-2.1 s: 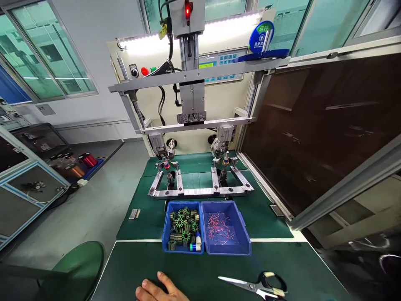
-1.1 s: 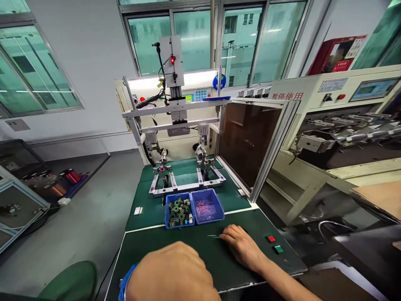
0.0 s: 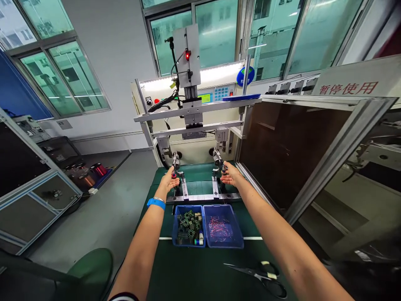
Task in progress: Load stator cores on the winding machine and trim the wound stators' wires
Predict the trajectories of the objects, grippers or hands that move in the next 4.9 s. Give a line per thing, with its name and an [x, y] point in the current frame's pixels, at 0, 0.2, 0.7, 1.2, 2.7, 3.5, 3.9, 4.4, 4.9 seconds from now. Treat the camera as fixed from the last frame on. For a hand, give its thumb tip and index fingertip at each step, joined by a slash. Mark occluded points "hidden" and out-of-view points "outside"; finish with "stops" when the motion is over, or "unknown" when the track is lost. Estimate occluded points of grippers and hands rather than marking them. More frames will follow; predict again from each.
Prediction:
red wire wound stator: [174, 176] [174, 176] [175, 165] [178, 269] [190, 278] stops
copper wire wound stator: [224, 171] [223, 170] [218, 185] [201, 288] stops
green bare stator core: hidden hidden hidden hidden [213, 215] [223, 166] [223, 170] stops
green bare stator core: hidden hidden hidden hidden [180, 214] [176, 213] [177, 214] [178, 212] [172, 175]
left hand: [173, 167]/[175, 175] [173, 167]/[175, 174] [174, 163]/[175, 165] [184, 273]/[184, 264] [182, 214]/[181, 207] [179, 216]/[176, 208] [182, 218]/[179, 210] [183, 216]/[180, 207] [178, 176]/[173, 174]
right hand: [224, 163]/[221, 171] [223, 163]/[221, 169] [221, 180]/[212, 184] [210, 300]/[197, 271] [214, 224]/[208, 213] [223, 170]/[222, 166] [223, 174]/[223, 170] [224, 176]/[223, 173] [223, 175]/[223, 174]

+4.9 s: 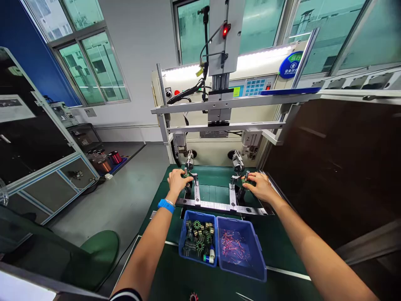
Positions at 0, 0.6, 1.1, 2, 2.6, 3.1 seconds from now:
left hand: [191, 177]/[186, 173] [188, 178]/[188, 175] [203, 219]/[205, 211] [210, 252]/[214, 254] [184, 166]/[185, 163] [186, 172]/[186, 173]
right hand: [244, 183]/[243, 181] [244, 184]/[243, 179] [238, 218]/[236, 210] [221, 263]/[218, 262] [214, 265]/[207, 260] [251, 190]/[252, 190]

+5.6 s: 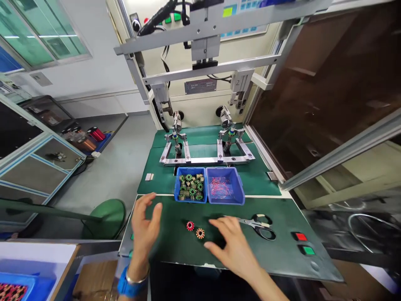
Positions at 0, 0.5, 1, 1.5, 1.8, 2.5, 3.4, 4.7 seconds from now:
copper wire wound stator: [200, 233] [207, 185] [202, 196] [204, 194] [190, 183] [207, 197] [209, 198] hidden
small blue and white cylindrical tool: [201, 198] [204, 196] [206, 194] [209, 193] [204, 199] hidden hidden hidden
left hand: [158, 206]/[154, 197] [205, 184]/[207, 175] [203, 190]/[205, 190] [203, 188]/[205, 187] [189, 178]/[192, 177] [208, 195]/[204, 189] [207, 196]/[207, 189] [212, 197]/[213, 204]
right hand: [212, 243]/[213, 225] [204, 195]/[203, 183] [213, 187]/[210, 187] [219, 188]/[217, 184] [208, 195]/[208, 192] [211, 191]/[207, 189] [212, 197]/[206, 189] [210, 193]/[208, 196]

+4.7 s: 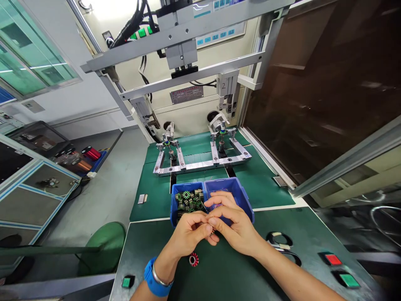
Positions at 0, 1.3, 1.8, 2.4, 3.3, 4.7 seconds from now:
copper wire wound stator: hidden [211, 228] [212, 231] [226, 229] [234, 227] [163, 257]
black-handled scissors: [275, 246] [271, 248] [277, 249] [252, 226] [258, 228] [283, 232]
left hand: [214, 225]/[216, 232] [207, 219]/[211, 224] [209, 214]/[210, 222] [228, 214]/[224, 218] [235, 214]/[230, 217] [167, 241]/[166, 233]
right hand: [211, 219]/[209, 222] [284, 251]/[269, 242] [293, 266]/[270, 242] [257, 233]/[242, 222] [261, 232]/[252, 228] [194, 272]/[192, 254]

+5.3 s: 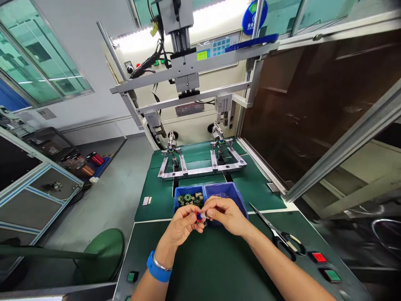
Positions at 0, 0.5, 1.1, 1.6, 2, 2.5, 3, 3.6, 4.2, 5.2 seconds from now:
red wire wound stator: [199, 219] [200, 216] [186, 207] [203, 216] [201, 219] [204, 224] [204, 222] [204, 223] [205, 224] [207, 222]
black-handled scissors: [276, 232] [276, 232] [276, 232] [276, 232] [276, 232] [276, 232] [276, 232] [276, 232] hidden [294, 236]
left hand: [198, 215]/[201, 213] [199, 212]/[200, 207] [182, 205]/[186, 202] [200, 215]/[199, 211] [199, 218]/[202, 214] [199, 218]/[210, 218] [207, 221]/[210, 223] [209, 220]/[214, 232] [204, 217]/[208, 223] [207, 213]/[210, 221]
right hand: [206, 211]/[202, 212] [211, 211]/[207, 208] [205, 218]/[203, 211] [210, 208]/[210, 209] [205, 221]/[198, 214] [204, 217]/[204, 224] [203, 215]/[202, 219] [206, 213]/[204, 217] [245, 215]/[242, 209] [298, 242]/[290, 231]

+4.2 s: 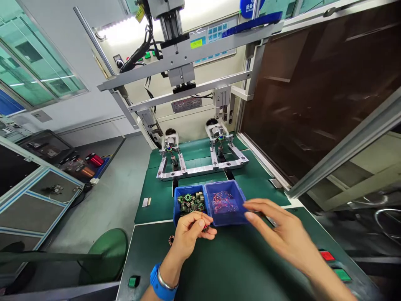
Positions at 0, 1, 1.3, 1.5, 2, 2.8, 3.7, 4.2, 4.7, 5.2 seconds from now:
red wire wound stator: [206, 228] [208, 225] [211, 223] [212, 221] [216, 219] [218, 228] [227, 291] [225, 278] [226, 275] [222, 272]
black-handled scissors: hidden [301, 236] [270, 233] [247, 222] [245, 217] [258, 230] [283, 245] stops
left hand: [205, 220]/[209, 225] [208, 216]/[211, 224] [214, 212]/[217, 220] [219, 210]/[218, 220] [224, 208]/[221, 214] [225, 215]/[224, 224] outside/[224, 248] [233, 295]/[225, 258] [231, 291]/[222, 260] [227, 290]/[214, 253]
right hand: [248, 216]/[244, 210] [305, 243]/[295, 229] [273, 248]/[254, 226] [250, 237]/[237, 222] [242, 224]/[234, 219] [258, 239]/[249, 229] [228, 287]/[223, 287] [231, 276]/[227, 282] [231, 269]/[226, 270] [239, 276]/[230, 281]

